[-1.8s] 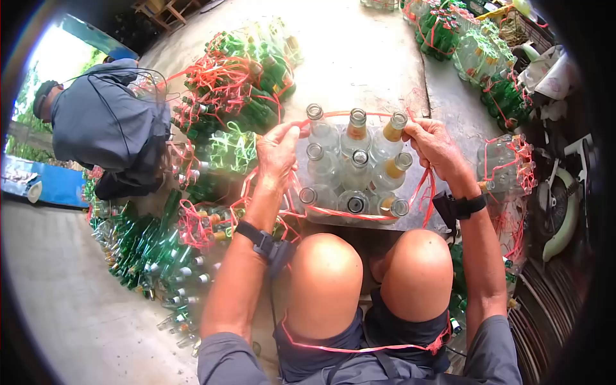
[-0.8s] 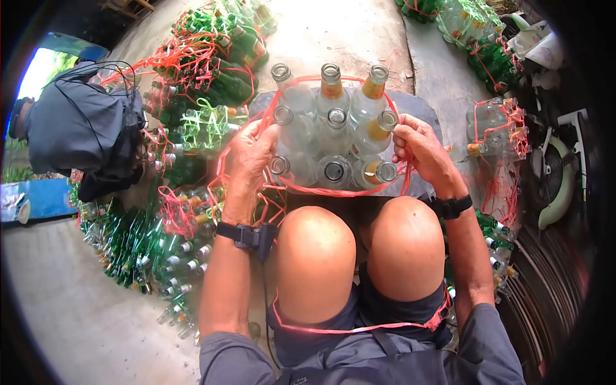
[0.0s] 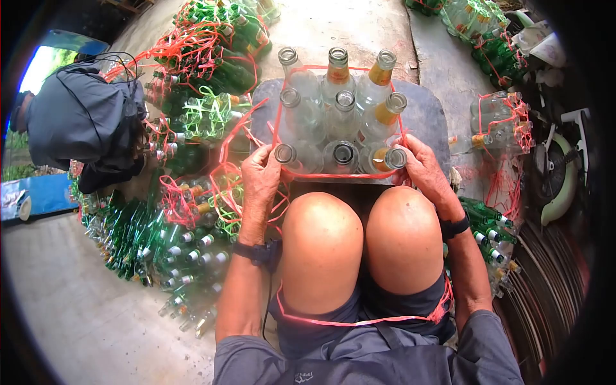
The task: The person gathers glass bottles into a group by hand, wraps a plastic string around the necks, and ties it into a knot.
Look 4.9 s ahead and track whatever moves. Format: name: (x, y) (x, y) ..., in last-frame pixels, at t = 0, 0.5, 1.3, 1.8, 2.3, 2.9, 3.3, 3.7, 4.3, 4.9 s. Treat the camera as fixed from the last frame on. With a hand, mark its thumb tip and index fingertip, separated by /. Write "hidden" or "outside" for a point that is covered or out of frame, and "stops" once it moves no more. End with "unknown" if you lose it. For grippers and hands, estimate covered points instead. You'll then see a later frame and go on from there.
red plastic string: (343, 176) (343, 178) (348, 179) (352, 179) (355, 178) (323, 174) (321, 171) stops
left hand: (279, 148)/(285, 148) (284, 148)/(292, 151) (285, 151)/(295, 158) (285, 142)/(286, 139) (281, 109)/(283, 103) (285, 92)/(285, 82) (282, 85)/(287, 77) (282, 81)/(285, 81) (281, 81)/(285, 77) (283, 76)/(289, 77)
right hand: (397, 145)/(390, 148) (398, 153)/(389, 150) (396, 155)/(386, 150) (403, 129)/(393, 127) (394, 98)/(392, 87) (395, 96)/(387, 86) (395, 95)/(386, 86) (400, 76)/(392, 74) (349, 66)/(356, 76) (339, 67)/(350, 77)

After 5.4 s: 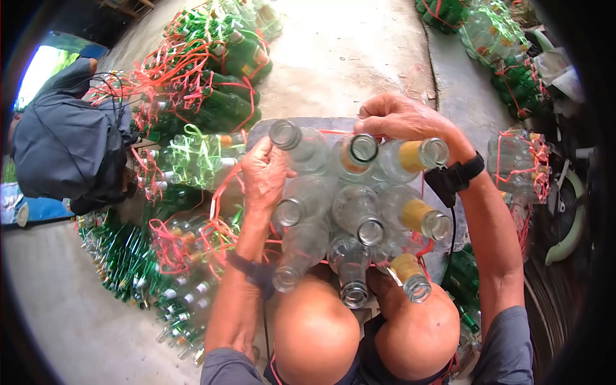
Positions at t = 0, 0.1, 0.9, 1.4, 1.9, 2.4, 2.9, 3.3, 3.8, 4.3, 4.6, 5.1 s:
red plastic string: (324, 262) (324, 263) (370, 268) (368, 266) (369, 265) (370, 264) (366, 262) (365, 261) (367, 258) (370, 254) (327, 251) (329, 249)
left hand: (285, 141)/(291, 141) (282, 141)/(288, 139) (283, 158)/(286, 144) (285, 158)/(291, 147) (291, 160)/(290, 145) (296, 171)/(293, 157) (285, 203)/(291, 197) (291, 217)/(293, 213) (291, 233)/(291, 220) (293, 231)/(296, 228) (295, 229)/(297, 226) (300, 233)/(298, 231)
right hand: (361, 129)/(373, 138) (365, 126)/(376, 136) (425, 177)/(414, 152) (411, 164)/(403, 153) (412, 164)/(403, 152) (411, 167)/(409, 159) (410, 190)/(404, 188) (408, 206)/(401, 202) (409, 232)/(401, 228) (400, 229)/(401, 236) (396, 235)/(402, 241) (392, 239)/(397, 231)

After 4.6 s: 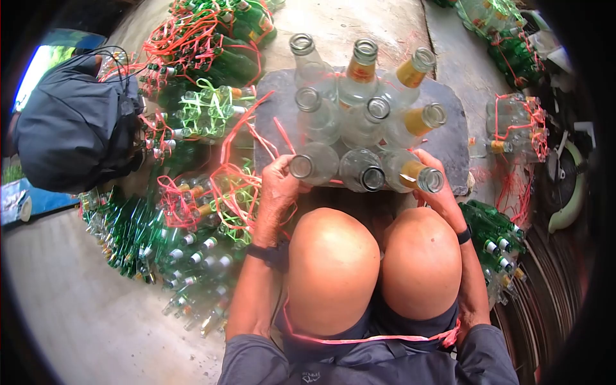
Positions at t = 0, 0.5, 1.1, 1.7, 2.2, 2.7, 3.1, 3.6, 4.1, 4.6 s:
red plastic string: (337, 182) (339, 182) (336, 181) (426, 161) (423, 172) (429, 169) (413, 153) (412, 153) (413, 156) (418, 157)
left hand: (305, 162)/(307, 161) (310, 167)/(308, 168) (299, 110)/(301, 104) (301, 99)/(301, 92) (302, 95)/(302, 95) (301, 105)/(305, 103) (294, 130)/(295, 130) (242, 165)/(240, 150) (310, 251)/(305, 204) (406, 226)/(411, 196)
right hand: (402, 164)/(409, 171) (398, 171)/(402, 165) (421, 112)/(412, 113) (412, 100)/(405, 96) (404, 101)/(401, 103) (413, 129)/(405, 128) (416, 156)/(411, 164) (433, 173)/(434, 182) (453, 195)/(453, 202) (449, 205)/(443, 207)

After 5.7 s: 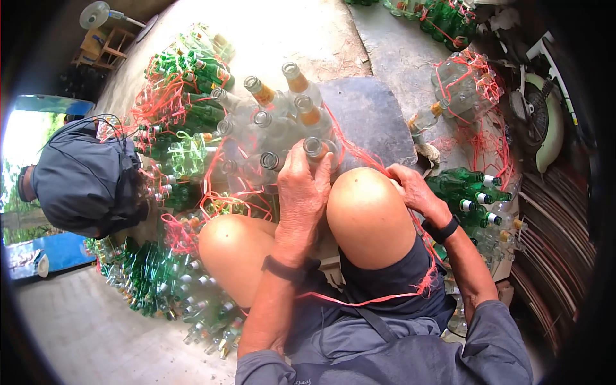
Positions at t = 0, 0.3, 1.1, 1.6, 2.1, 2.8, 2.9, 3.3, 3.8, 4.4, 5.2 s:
red plastic string: (346, 146) (346, 145) (346, 157) (340, 167) (341, 167) (345, 171) stops
right hand: (387, 178)/(389, 178) (364, 151)/(365, 138) (352, 164)/(361, 171) (345, 186)/(341, 183) (350, 187)/(349, 185) (403, 188)/(400, 198) (405, 190)/(402, 199) (407, 196)/(405, 203) (406, 200)/(404, 206) (389, 226)/(393, 225) (390, 227)/(392, 227)

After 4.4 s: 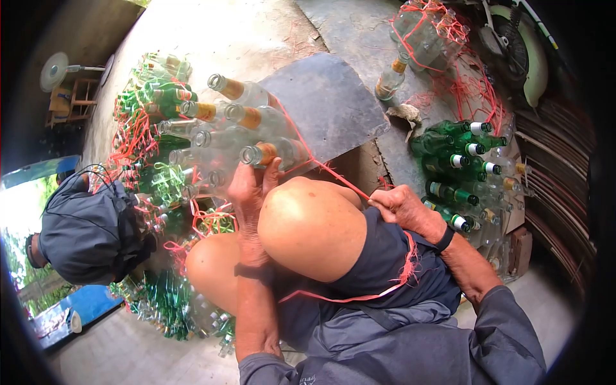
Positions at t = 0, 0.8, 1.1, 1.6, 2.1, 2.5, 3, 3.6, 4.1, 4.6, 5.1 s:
left hand: (278, 159)/(267, 150) (278, 161)/(268, 154) (268, 179)/(253, 164) (324, 164)/(332, 178) (317, 157)/(325, 158) (316, 156)/(324, 155) (320, 161)/(325, 156) (322, 160)/(330, 159) (322, 161)/(329, 163) stops
right hand: (373, 205)/(377, 203) (373, 206)/(375, 206) (376, 199)/(377, 200) (388, 196)/(384, 196) (439, 200)/(436, 187) (436, 196)/(435, 185) (438, 186)/(435, 178) (321, 146)/(327, 147) (306, 148)/(307, 150) (302, 144)/(306, 146) (303, 138)/(310, 136)

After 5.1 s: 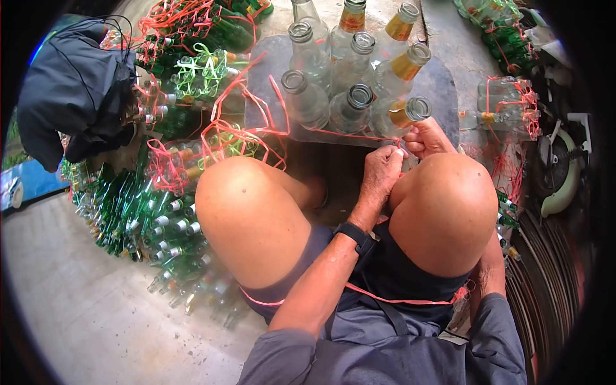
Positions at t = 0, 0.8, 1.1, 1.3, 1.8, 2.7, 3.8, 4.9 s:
red plastic string: (389, 140) (387, 140) (386, 140) (387, 141) (387, 141) (382, 141) (381, 142) (402, 160)
left hand: (399, 151)/(404, 158) (395, 151)/(401, 156) (395, 152)/(401, 156) (398, 153)/(404, 159) (403, 155)/(405, 166) (386, 140)/(391, 149) (386, 142)/(390, 153) (367, 116)/(351, 75)
right hand: (400, 117)/(406, 120) (401, 109)/(401, 112) (401, 109)/(400, 112) (405, 109)/(405, 113) (399, 145)/(399, 148) (397, 134)/(391, 138) (399, 131)/(396, 136) (421, 16)/(413, 5)

